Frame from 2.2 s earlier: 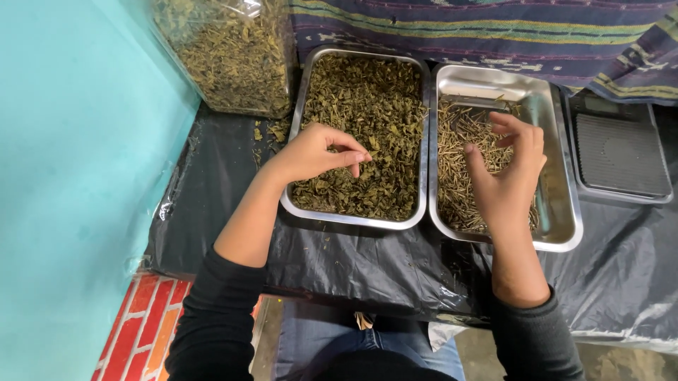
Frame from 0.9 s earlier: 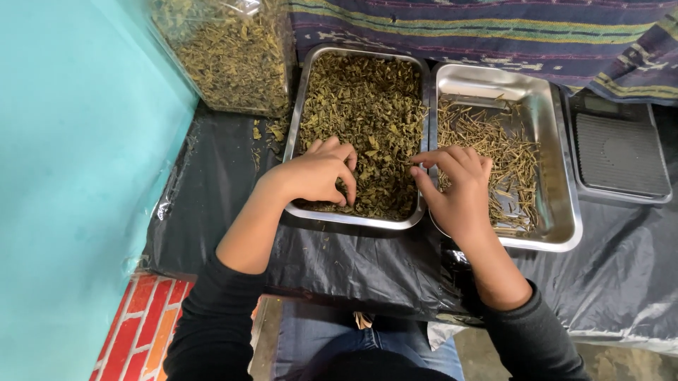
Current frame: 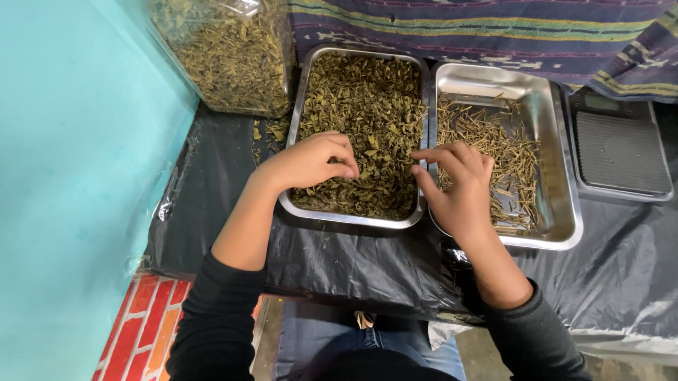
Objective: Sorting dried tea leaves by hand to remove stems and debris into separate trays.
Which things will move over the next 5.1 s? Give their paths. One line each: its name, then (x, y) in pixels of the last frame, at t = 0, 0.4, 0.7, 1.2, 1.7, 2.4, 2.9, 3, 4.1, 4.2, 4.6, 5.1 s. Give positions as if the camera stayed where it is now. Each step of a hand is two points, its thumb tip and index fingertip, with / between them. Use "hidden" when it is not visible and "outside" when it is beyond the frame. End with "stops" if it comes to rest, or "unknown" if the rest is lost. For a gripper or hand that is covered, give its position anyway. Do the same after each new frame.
short dried tea stem: (356, 177) (394, 180) (442, 159) hidden hidden hidden hidden hidden hidden hidden hidden hidden
short dried tea stem: hidden hidden hidden hidden (353, 173) (381, 176) (415, 160) (425, 156) hidden hidden hidden hidden
left hand: (355, 175)/(351, 178) (392, 183)/(383, 178) (356, 171)/(354, 169) (348, 175)/(349, 174) (348, 170)/(346, 173) (377, 179)/(369, 180) (337, 165)/(340, 164) (335, 168)/(340, 166) (343, 142)/(348, 134) (334, 142)/(353, 136) (358, 174)/(381, 152) (366, 165)/(372, 150)
right hand: (414, 168)/(415, 157) (392, 184)/(397, 181) (442, 156)/(442, 163) (463, 142)/(479, 130) (462, 146)/(473, 134) (384, 181)/(387, 171) (418, 166)/(421, 162) (427, 159)/(429, 156) (491, 135)/(502, 137) (491, 136)/(501, 136) (486, 140)/(496, 130) (485, 138)/(501, 127)

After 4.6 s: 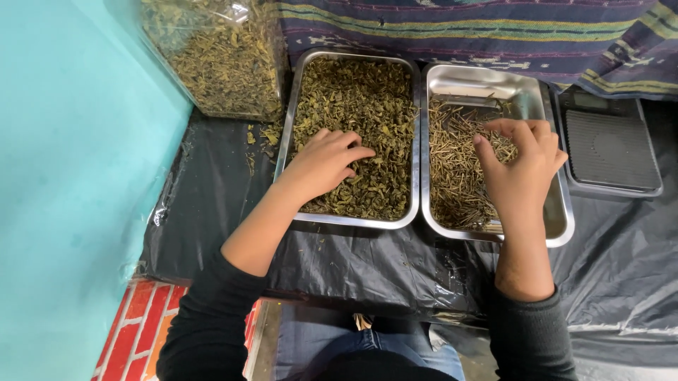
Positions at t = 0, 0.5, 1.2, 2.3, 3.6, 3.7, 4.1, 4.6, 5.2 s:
left hand: (352, 176)/(374, 153) (359, 166)/(365, 151) (332, 135)/(338, 136) (311, 150)/(321, 120) (348, 133)/(364, 132) (344, 134)/(366, 129) (336, 164)/(361, 154) (340, 165)/(357, 166) (340, 132)/(353, 118)
right hand: (477, 139)/(487, 130) (475, 138)/(491, 127) (477, 138)/(488, 128) (460, 151)/(471, 134) (458, 150)/(467, 135) (458, 150)/(467, 135) (456, 148)/(463, 136) (451, 152)/(458, 138) (448, 150)/(456, 138)

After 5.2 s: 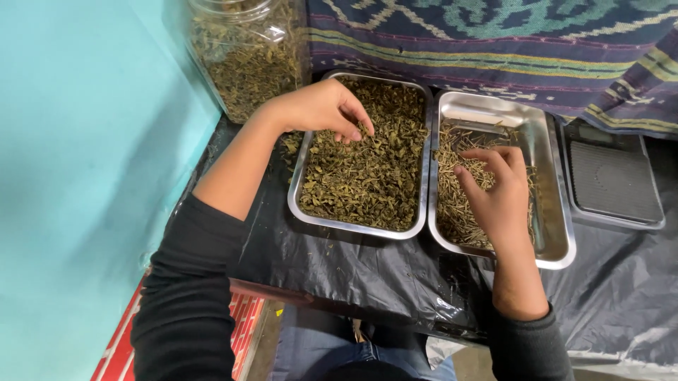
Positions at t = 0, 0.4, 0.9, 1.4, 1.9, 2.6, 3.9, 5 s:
pinch of dried tea leaves: (363, 131) (309, 20) outside hidden hidden hidden hidden hidden
left hand: (359, 142)/(372, 131) (306, 36)/(325, 28) outside outside/(269, 12) unknown
right hand: (458, 167)/(465, 156) (455, 173)/(462, 158) (450, 176)/(456, 160) (452, 174)/(457, 161) (457, 170)/(462, 159) (455, 169)/(460, 158) (447, 172)/(449, 162) (446, 173)/(448, 162)

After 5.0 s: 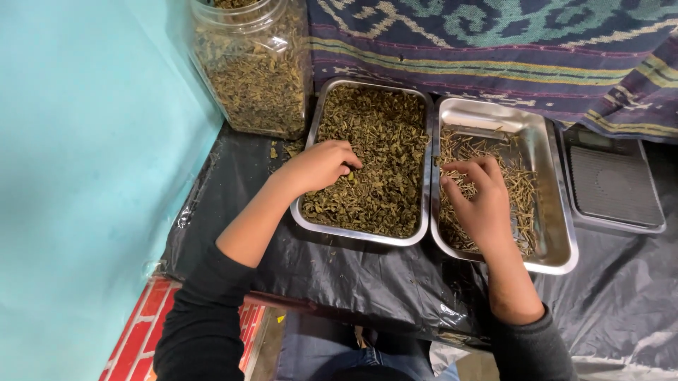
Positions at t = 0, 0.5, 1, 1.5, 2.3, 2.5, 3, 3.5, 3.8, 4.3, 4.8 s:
short dried tea stem: hidden (355, 170) (406, 192) (471, 167) hidden hidden hidden hidden hidden hidden hidden
short dried tea stem: hidden hidden hidden hidden (356, 164) (370, 173) (415, 194) hidden hidden hidden hidden
short dried tea stem: hidden hidden hidden hidden hidden hidden hidden hidden (353, 182) (397, 198) hidden
left hand: (345, 169)/(357, 168) (352, 169)/(349, 170) (402, 193)/(398, 193) (360, 188)/(362, 191) (357, 159)/(353, 165) (372, 169)/(366, 176) (392, 191)/(382, 193) (348, 183)/(348, 182) (352, 183)/(351, 182) (401, 199)/(395, 197) (369, 192)/(374, 185)
right hand: (445, 179)/(447, 168) (444, 180)/(447, 168) (404, 197)/(412, 191) (469, 172)/(482, 171) (444, 175)/(447, 167) (437, 178)/(439, 170) (419, 193)/(420, 192) (486, 166)/(491, 163) (478, 168)/(482, 160) (401, 200)/(404, 196) (507, 170)/(515, 145)

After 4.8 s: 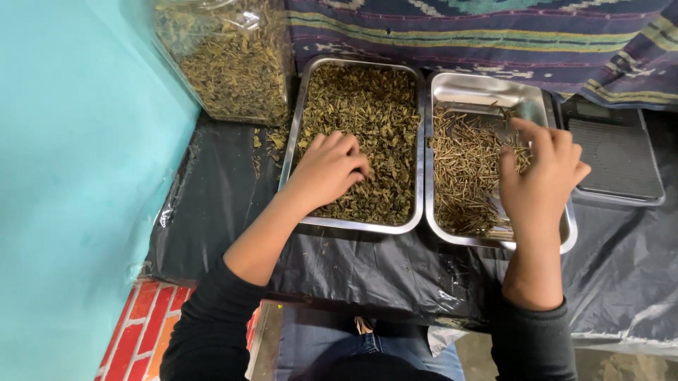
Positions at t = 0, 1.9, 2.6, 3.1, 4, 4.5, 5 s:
left hand: (361, 180)/(365, 173) outside (341, 176)/(356, 153) (360, 114)/(359, 113) (344, 143)/(353, 145) (347, 148)/(344, 153) (415, 175)/(418, 173)
right hand: (505, 150)/(513, 124) (446, 171)/(446, 162) (452, 160)/(448, 152) (454, 162)/(451, 153) (447, 164)/(446, 154) (444, 167)/(442, 155) (416, 177)/(424, 174)

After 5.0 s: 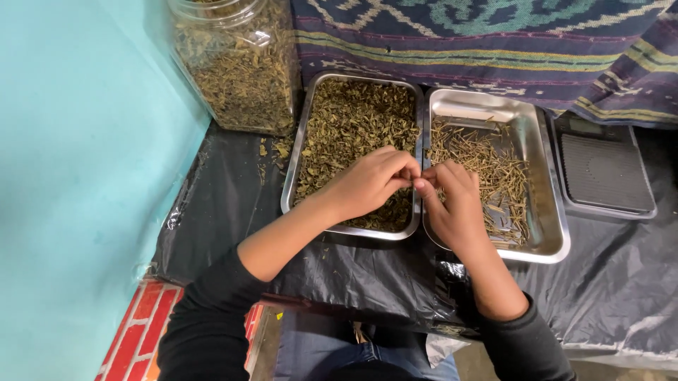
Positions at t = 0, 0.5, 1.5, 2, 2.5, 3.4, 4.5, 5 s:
dried tea stem with leaf: hidden hidden hidden hidden (356, 173) (391, 180) (418, 181) hidden
left hand: (411, 182)/(414, 180) (410, 177)/(416, 175) (344, 159)/(358, 161) (361, 191)/(353, 183) (359, 173)/(357, 174) (386, 175)/(385, 176) (387, 168)/(388, 167) (350, 191)/(359, 187)
right hand: (413, 184)/(420, 182) (431, 177)/(434, 186) (484, 157)/(492, 166) (480, 159)/(487, 167) (478, 159)/(483, 166) (395, 187)/(395, 184) (420, 180)/(425, 182) (495, 177)/(493, 142)

